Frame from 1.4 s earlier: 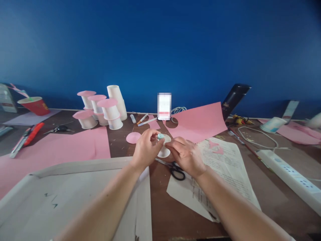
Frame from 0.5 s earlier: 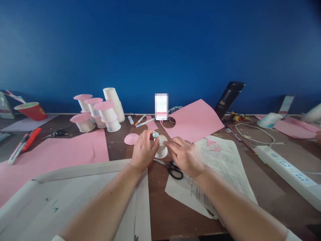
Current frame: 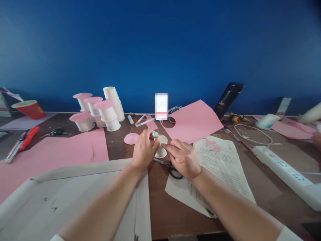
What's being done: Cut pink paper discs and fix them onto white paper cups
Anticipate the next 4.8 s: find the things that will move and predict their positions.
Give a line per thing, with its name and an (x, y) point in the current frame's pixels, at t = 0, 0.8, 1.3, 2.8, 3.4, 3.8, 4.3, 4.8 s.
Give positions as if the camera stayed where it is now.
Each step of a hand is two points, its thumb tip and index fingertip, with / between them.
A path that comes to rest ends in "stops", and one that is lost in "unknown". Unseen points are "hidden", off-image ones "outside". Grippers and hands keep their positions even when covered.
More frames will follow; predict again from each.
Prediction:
small teal glue container: (155, 135) (156, 134) (155, 134) (144, 125) (144, 134) (145, 138) stops
left hand: (157, 138)/(155, 134) (158, 137)/(155, 134) (158, 138)/(155, 134) (147, 130)/(145, 125) (144, 133)/(142, 129) (123, 133)/(123, 135) (127, 144)/(132, 133) (130, 144)/(134, 129)
right hand: (168, 148)/(161, 145) (168, 144)/(162, 143) (166, 142)/(163, 139) (175, 133)/(174, 142) (170, 138)/(170, 140) (170, 139)/(170, 140) (169, 141)/(168, 143) (168, 142)/(167, 144)

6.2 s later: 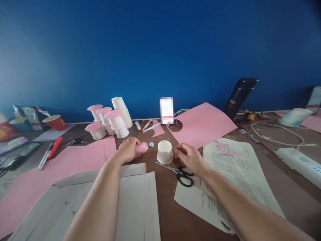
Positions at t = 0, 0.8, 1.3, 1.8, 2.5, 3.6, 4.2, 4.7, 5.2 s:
pink paper disc: (142, 147) (149, 153) (150, 153) (156, 136) (166, 147) stops
left hand: (142, 152)/(139, 145) (142, 146)/(140, 139) (145, 147)/(146, 145) (147, 135)/(146, 134) (158, 143)/(158, 141) (162, 141)/(162, 142) (162, 141)/(163, 142) (162, 142)/(162, 144) (162, 143)/(161, 145)
right hand: (174, 149)/(174, 152) (176, 146)/(176, 150) (175, 147)/(175, 150) (178, 142)/(177, 147) (174, 143)/(177, 152) (171, 145)/(176, 154) stops

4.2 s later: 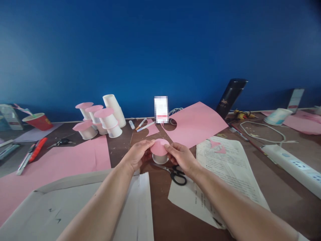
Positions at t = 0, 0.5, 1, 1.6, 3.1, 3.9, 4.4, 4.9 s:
left hand: (156, 140)/(157, 141) (157, 141)/(156, 143) (156, 142)/(155, 144) (156, 142)/(155, 144) (159, 144)/(163, 138) (160, 144)/(162, 138) (149, 137)/(149, 129) (157, 144)/(157, 134)
right hand: (165, 144)/(170, 153) (164, 144)/(170, 153) (166, 143)/(170, 154) (162, 149)/(168, 154) (162, 147)/(160, 138) (161, 149)/(161, 137) (171, 145)/(174, 127) (160, 156)/(163, 138)

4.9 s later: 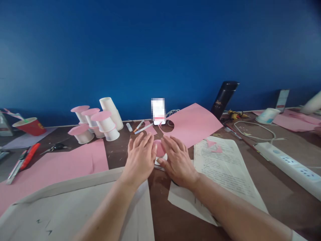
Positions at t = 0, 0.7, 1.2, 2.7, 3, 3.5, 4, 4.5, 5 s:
left hand: (156, 146)/(155, 136) (156, 148)/(156, 139) (152, 143)/(152, 135) (146, 149)/(157, 138) (147, 150)/(157, 140) (146, 150)/(156, 139) (147, 152)/(155, 140) (147, 155)/(156, 139) (153, 147)/(142, 129)
right hand: (158, 158)/(161, 140) (157, 160)/(161, 141) (163, 148)/(166, 132) (158, 152)/(160, 137) (157, 152)/(158, 139) (157, 152)/(160, 137) (158, 156)/(162, 137) (156, 159)/(162, 139) (175, 142)/(179, 129)

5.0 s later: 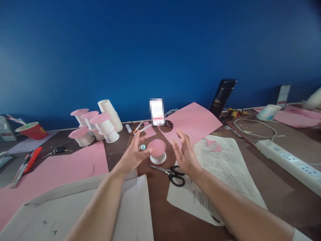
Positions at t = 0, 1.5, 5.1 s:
white paper cup: (158, 158) (144, 148) hidden
pink paper disc: (156, 148) (145, 139) hidden
left hand: (152, 148)/(141, 130) (146, 145)/(139, 133) unknown
right hand: (173, 142)/(177, 129) (166, 152)/(164, 151) (166, 154)/(163, 157)

